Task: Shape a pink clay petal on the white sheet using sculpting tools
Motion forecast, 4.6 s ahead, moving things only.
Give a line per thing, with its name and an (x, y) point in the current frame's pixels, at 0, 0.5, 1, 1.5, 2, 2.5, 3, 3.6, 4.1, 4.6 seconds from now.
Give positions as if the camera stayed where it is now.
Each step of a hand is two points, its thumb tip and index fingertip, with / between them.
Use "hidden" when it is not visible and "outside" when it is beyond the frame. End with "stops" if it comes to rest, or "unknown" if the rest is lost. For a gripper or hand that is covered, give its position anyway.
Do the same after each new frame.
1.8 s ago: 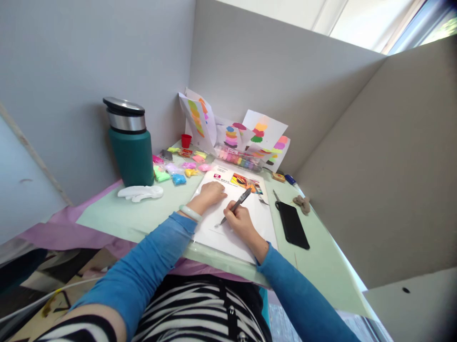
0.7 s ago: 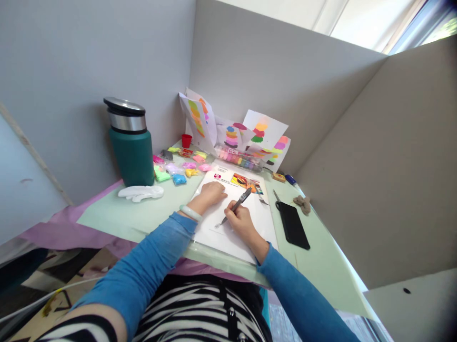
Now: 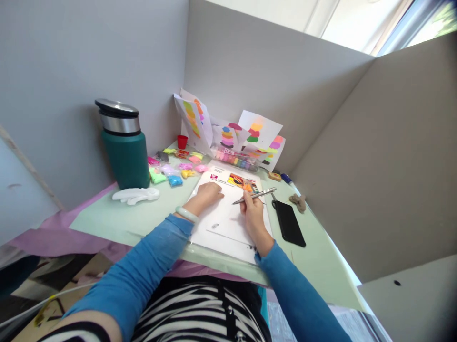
black and silver pen: (254, 196) (258, 200) (249, 192) (241, 203) (239, 204) stops
right hand: (245, 191)/(245, 201) (249, 193)/(247, 190) (234, 192)/(237, 199) (229, 203)/(230, 210) (226, 206)/(228, 213) stops

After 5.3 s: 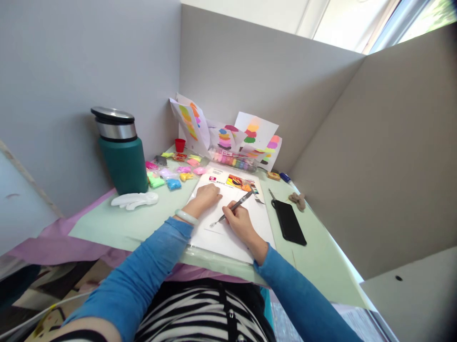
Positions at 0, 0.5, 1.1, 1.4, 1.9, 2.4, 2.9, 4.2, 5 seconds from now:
left hand: (220, 195)/(217, 195) (221, 195)/(217, 195) (221, 195)/(217, 195) (220, 195)/(217, 195) (221, 195)/(217, 195) (221, 195)/(217, 195) (221, 195)/(217, 195) (221, 195)/(217, 195) (263, 194)/(280, 184)
right hand: (224, 208)/(227, 215) (225, 207)/(227, 214) (226, 206)/(228, 214) (227, 206)/(229, 213) (227, 206)/(229, 213) (229, 204)/(231, 212) (229, 205)/(230, 212) (232, 203)/(232, 210) (239, 200)/(234, 196)

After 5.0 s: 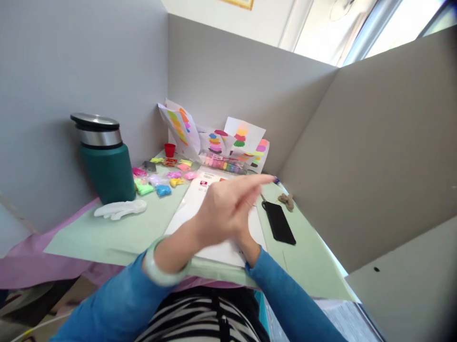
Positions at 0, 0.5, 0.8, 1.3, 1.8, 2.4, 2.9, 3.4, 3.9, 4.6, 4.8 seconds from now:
black and silver pen: (233, 211) (234, 214) (234, 215) (228, 212) (177, 187) (171, 195) stops
white paper sheet: (217, 219) (217, 219) (217, 219) (217, 219) (217, 219) (219, 217) (218, 229) stops
small pink clay piece: hidden hidden hidden hidden hidden hidden hidden (215, 194) (232, 199) (225, 202) (226, 203)
right hand: (230, 205)/(225, 200) (229, 205)/(225, 203) (229, 208)/(229, 200) (232, 204)/(233, 186) (232, 198)/(228, 185) (223, 212)/(229, 203) (217, 204)/(222, 191) (216, 199)/(213, 193) (235, 201)/(231, 198) (226, 204)/(223, 202) (228, 204)/(225, 199)

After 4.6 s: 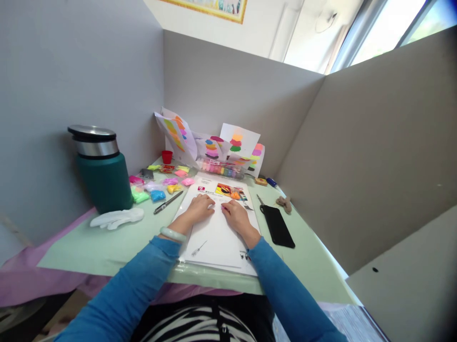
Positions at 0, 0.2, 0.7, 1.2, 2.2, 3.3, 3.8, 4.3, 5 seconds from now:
small pink clay piece: (223, 206) (224, 208) (231, 200) (226, 206) (223, 208) stops
right hand: (224, 208)/(221, 206) (226, 208)/(223, 203) (231, 200)/(230, 202) (226, 205)/(225, 205) (232, 208)/(226, 200) (229, 210)/(223, 208) stops

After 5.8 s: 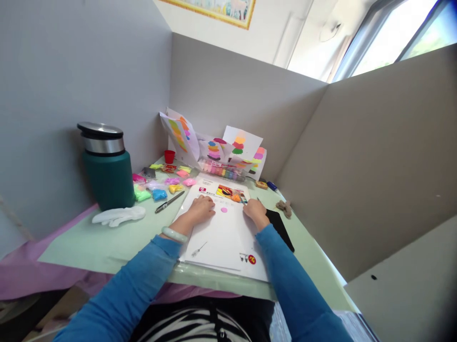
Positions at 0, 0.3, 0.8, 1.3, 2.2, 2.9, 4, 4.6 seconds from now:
metal fork: (246, 201) (246, 202) (260, 185) (253, 190) (243, 196) (236, 199) (232, 194) (238, 196)
right hand: (247, 209)/(247, 207) (246, 210)/(248, 210) (258, 187)/(256, 190) unknown

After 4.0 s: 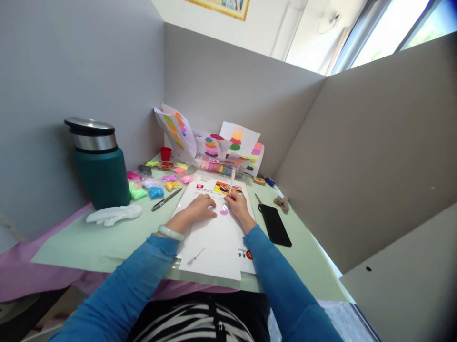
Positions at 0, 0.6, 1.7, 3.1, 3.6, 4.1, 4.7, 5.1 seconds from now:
metal fork: (229, 190) (235, 193) (233, 191) (235, 194) (236, 194) (242, 194) (238, 194) (235, 191)
right hand: (226, 197)/(229, 202) (230, 197)/(233, 201) (227, 198)/(229, 203) (229, 200)/(229, 201) (232, 199)/(233, 200) (238, 194)/(241, 203) (232, 198)/(234, 202) (229, 198)/(231, 202)

